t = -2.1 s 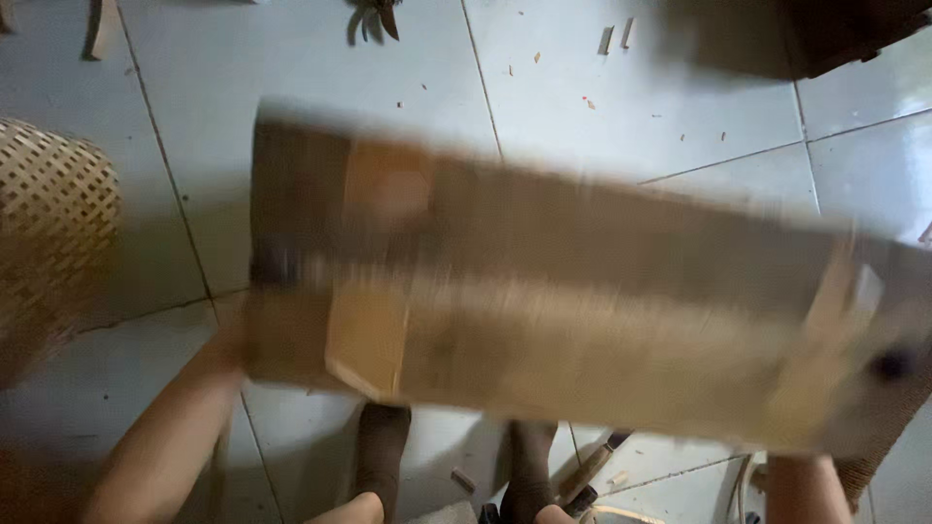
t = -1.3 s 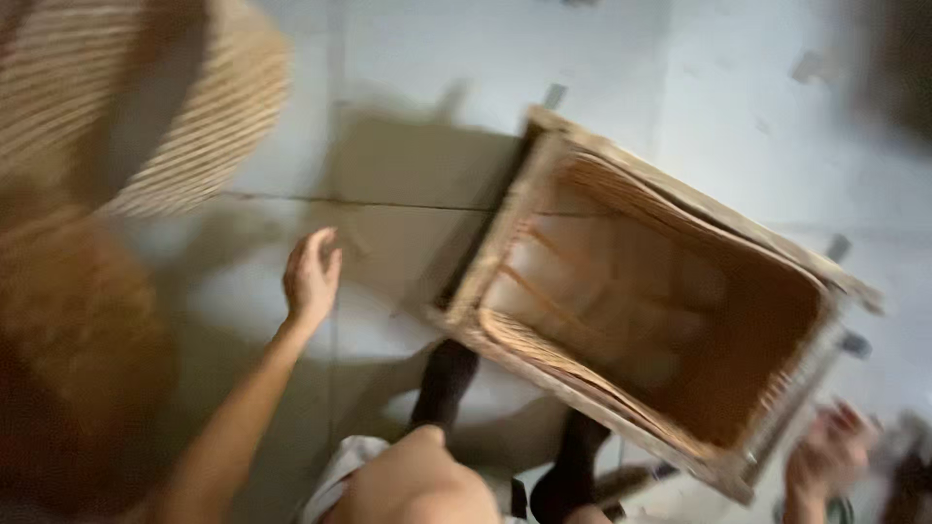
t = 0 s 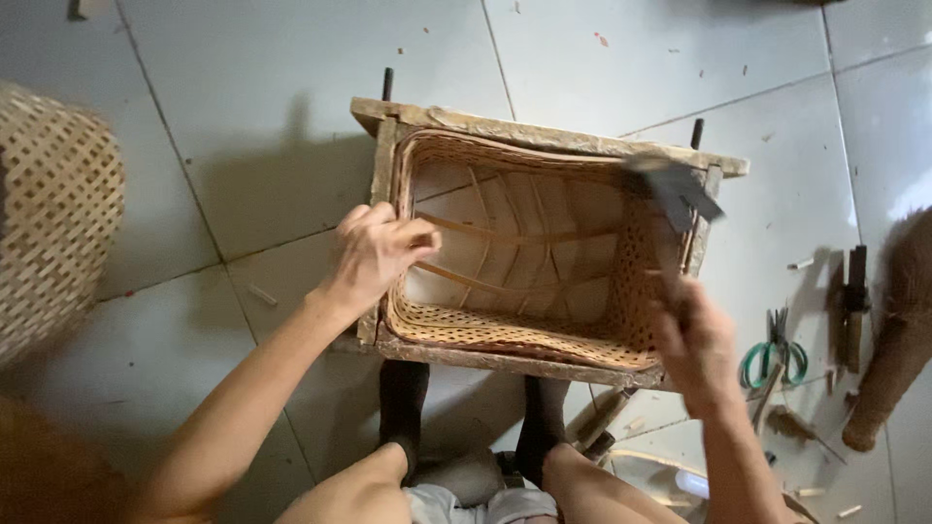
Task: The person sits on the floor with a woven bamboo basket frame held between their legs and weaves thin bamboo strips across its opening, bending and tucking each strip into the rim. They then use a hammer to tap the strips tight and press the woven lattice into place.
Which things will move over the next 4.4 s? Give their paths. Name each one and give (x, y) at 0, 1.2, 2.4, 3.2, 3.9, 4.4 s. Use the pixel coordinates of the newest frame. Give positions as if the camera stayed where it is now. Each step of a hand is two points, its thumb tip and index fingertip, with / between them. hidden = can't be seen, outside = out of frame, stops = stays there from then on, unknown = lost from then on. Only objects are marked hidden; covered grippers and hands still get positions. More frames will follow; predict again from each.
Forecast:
hammer with wooden handle: (670, 240) (496, 297) (519, 267) (503, 257) (516, 312) (580, 312)
flat bamboo stick: (415, 240) hidden (439, 177) (449, 187) (428, 289) (403, 267)
left hand: (433, 243)/(426, 237) (412, 214)/(417, 209) (436, 165)/(438, 171) (457, 172)/(467, 174) (432, 286)/(425, 276) (416, 271)/(410, 265)
right hand: (657, 306)/(658, 291) (523, 325)/(524, 279) (536, 311)/(539, 281) (532, 311)/(534, 270) (540, 361)/(540, 320) (603, 353)/(613, 326)

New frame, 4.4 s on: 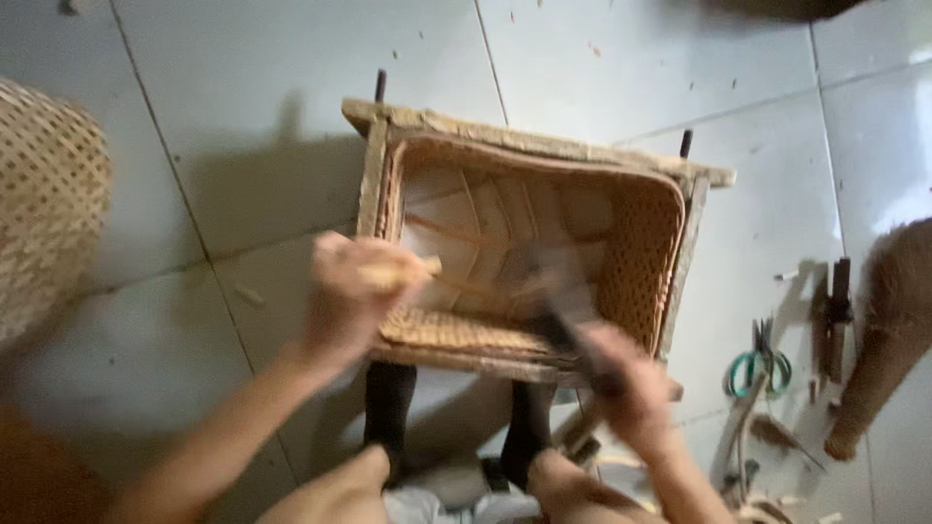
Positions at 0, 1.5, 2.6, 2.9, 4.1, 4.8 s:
wooden mold holding a woven basket: (527, 247) (557, 173) (489, 243) (480, 256) (500, 233) (501, 196)
hammer with wooden handle: (568, 320) (694, 332) (694, 332) (694, 332) (417, 147) (695, 144)
flat bamboo stick: (390, 272) hidden (275, 428) stops
curled band of woven bamboo: (51, 204) (51, 204) (51, 204) (51, 204) (51, 204) outside
left hand: (403, 276)/(397, 270) (321, 206)/(319, 185) (404, 162)/(405, 117) (352, 165)/(359, 131) (372, 171)/(361, 136) (51, 199)/outside
right hand: (590, 362)/(599, 335) (711, 254)/(728, 232) (665, 280)/(667, 263) (692, 316)/(706, 303) (474, 184)/(455, 127) (643, 214)/(653, 155)

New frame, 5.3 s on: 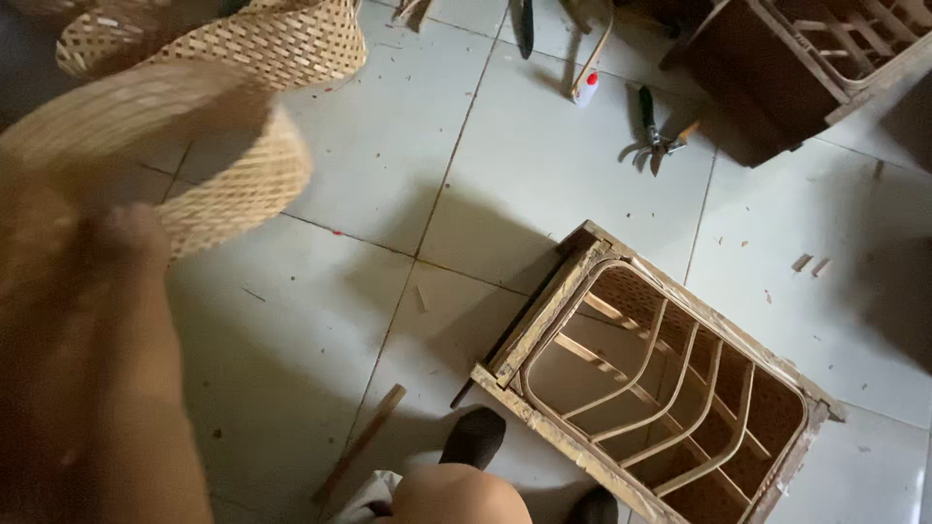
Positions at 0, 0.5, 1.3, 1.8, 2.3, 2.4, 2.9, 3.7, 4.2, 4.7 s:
wooden mold holding a woven basket: (658, 386) (654, 391) (590, 236) (533, 171) (519, 149) (513, 149) (512, 139) (514, 140) (510, 144) (491, 192)
hammer with wooden handle: hidden hidden outside outside outside outside outside (581, 281) (685, 461) outside
curled band of woven bamboo: (167, 160) (210, 192) (210, 192) (210, 192) (210, 192) (210, 192) (210, 192) (210, 192) hidden hidden
left hand: (158, 182)/(121, 165) (488, 377)/(502, 331) (438, 242)/(480, 215) (571, 305)/(564, 268) (543, 289)/(555, 238) (524, 279)/(540, 233) (545, 217)/(528, 202) (522, 186)/(533, 201) (514, 277)/(522, 237) (453, 270)/(445, 237)

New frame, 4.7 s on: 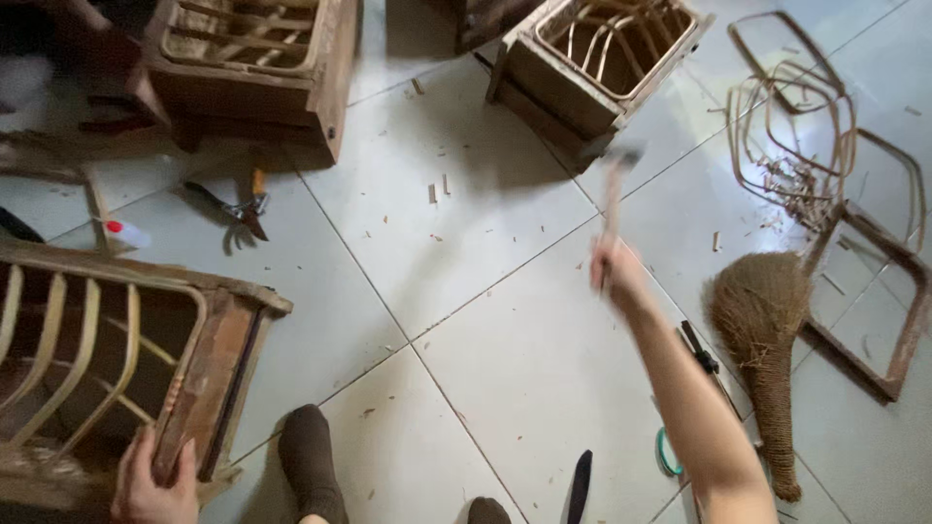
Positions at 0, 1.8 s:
wooden mold holding a woven basket: (109, 371) (190, 390)
hammer with wooden handle: (612, 218) (717, 317)
dark wooden mold with bamboo ribs: (597, 65) (530, 247)
left hand: (192, 442)/(150, 428) (450, 324)/(465, 279)
right hand: (596, 236)/(588, 250) (674, 351)/(674, 355)

